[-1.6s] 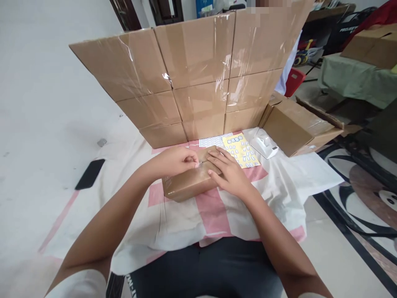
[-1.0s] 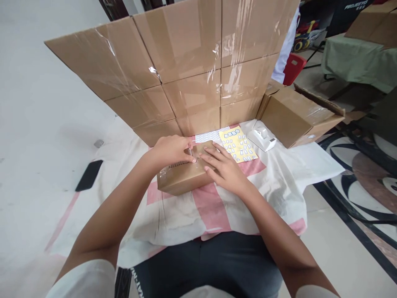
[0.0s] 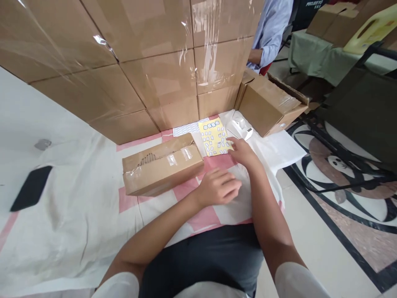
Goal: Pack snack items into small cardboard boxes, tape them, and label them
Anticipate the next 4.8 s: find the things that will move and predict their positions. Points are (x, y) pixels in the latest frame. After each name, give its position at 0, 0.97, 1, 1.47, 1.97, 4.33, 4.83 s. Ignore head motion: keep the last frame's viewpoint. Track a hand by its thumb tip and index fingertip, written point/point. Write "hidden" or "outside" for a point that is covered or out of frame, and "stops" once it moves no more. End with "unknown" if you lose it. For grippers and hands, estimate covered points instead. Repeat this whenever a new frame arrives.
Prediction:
yellow label sheet: (215, 137) (204, 136) (203, 135) (202, 141) stops
small white label sticker: hidden hidden hidden (221, 141) (206, 147) hidden hidden
left hand: (236, 186)/(238, 188) (232, 177)/(227, 163) (232, 177)/(227, 163) (231, 178)/(226, 169) (130, 180)/(116, 173) (115, 138)/(115, 134) (113, 133)/(105, 126)
right hand: (229, 150)/(225, 139) (221, 148)/(219, 153) (221, 148)/(219, 152) (218, 142)/(215, 143) (206, 149)/(202, 148) (145, 173)/(139, 162) (81, 157)/(90, 157)

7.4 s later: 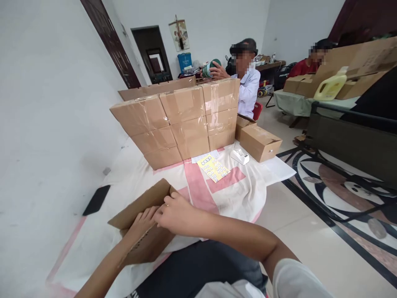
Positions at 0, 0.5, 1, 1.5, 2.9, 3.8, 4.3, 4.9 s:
small taped cardboard box: (146, 225) (161, 236) (176, 237) (182, 221) (182, 188) (181, 189) (180, 189) (179, 186)
yellow snack box: hidden (174, 229) (179, 220) (183, 215) (181, 182) hidden hidden hidden
left hand: (155, 218)/(162, 208) (163, 246)/(164, 252) (168, 260)/(164, 248) (153, 227)/(153, 223) (162, 193)/(154, 177) (174, 196)/(173, 185) stops
right hand: (162, 222)/(164, 218) (178, 238)/(189, 228) (189, 235)/(196, 215) (194, 215)/(201, 205) (204, 177)/(201, 169) (241, 153)/(244, 154) (241, 153)/(244, 154) (247, 158)/(250, 158)

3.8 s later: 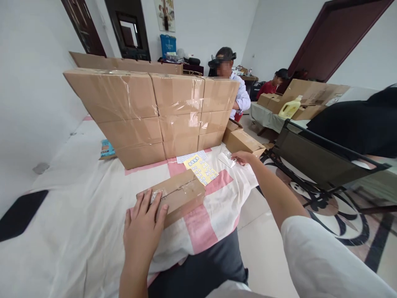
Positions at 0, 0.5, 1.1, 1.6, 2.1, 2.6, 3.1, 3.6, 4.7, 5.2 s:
small taped cardboard box: (174, 197) (172, 197) (172, 194) (170, 193) (172, 192) (180, 195) (181, 224) (180, 209) (178, 202) (163, 191)
clear tape strip: hidden hidden hidden hidden (232, 164) (232, 164) (198, 258) (152, 225) (156, 197) (140, 192)
left hand: (164, 206)/(161, 192) (164, 208)/(161, 192) (163, 206)/(161, 191) (164, 208)/(161, 189) (164, 206)/(163, 190) (167, 204)/(165, 192) (209, 257)/(203, 227) (163, 228)/(149, 209) (159, 210)/(149, 180) (152, 211)/(127, 185)
right hand: (229, 156)/(233, 158) (229, 156)/(232, 158) (235, 161)/(237, 161) (235, 161)/(237, 161) (233, 163)/(236, 164) (226, 169)/(233, 174) (204, 258)/(197, 262) (192, 192)/(188, 172) (179, 191)/(176, 178) (215, 169)/(210, 164)

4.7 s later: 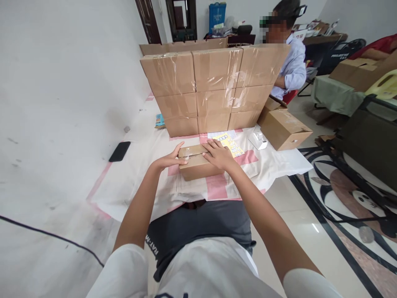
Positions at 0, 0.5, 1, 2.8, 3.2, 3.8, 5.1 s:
small taped cardboard box: (202, 161) (193, 153) (189, 151) (175, 155) (177, 153) (181, 150) hidden
clear tape strip: (187, 155) (177, 151) hidden hidden hidden hidden hidden
left hand: (188, 162)/(184, 143) (184, 164)/(170, 144) (179, 161)/(173, 154) (173, 159)/(170, 159) (176, 161)/(171, 159) (179, 161)/(170, 154) unknown
right hand: (203, 154)/(203, 145) (239, 145)/(236, 139) (233, 140)/(231, 140) (215, 149)/(217, 152) (215, 151)/(217, 152) (217, 149)/(218, 149) (213, 155)/(215, 145)

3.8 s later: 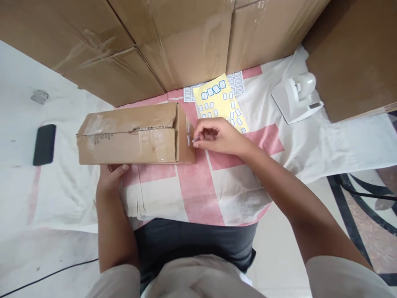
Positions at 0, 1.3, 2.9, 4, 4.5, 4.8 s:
small taped cardboard box: (135, 135) hidden (392, 78) (365, 28) stops
blue snack packet: hidden hidden hidden outside (15, 115) (43, 167)
small white label sticker: (189, 140) (189, 153) hidden hidden hidden hidden
right hand: (192, 145)/(198, 141) (187, 155)/(192, 127) (354, 124)/outside (25, 34)/outside outside outside/(7, 227)

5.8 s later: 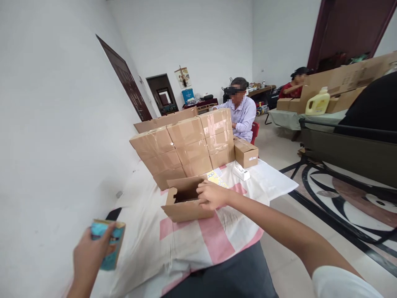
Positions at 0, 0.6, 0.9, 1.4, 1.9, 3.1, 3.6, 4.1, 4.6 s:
small plain cardboard box: (188, 199) (184, 202) (181, 201) (182, 206) (184, 199) (182, 204) (188, 204) (186, 202) (185, 200)
blue snack packet: (171, 217) (172, 198) (164, 202) (176, 204) (185, 205) hidden hidden hidden hidden
right hand: (200, 206)/(206, 203) (191, 220)/(199, 214) (190, 223)/(198, 215) (188, 225)/(193, 217) (194, 205)/(199, 203) (195, 196)/(197, 177) (201, 186)/(197, 184) (234, 166)/(234, 165) (243, 169)/(244, 167)

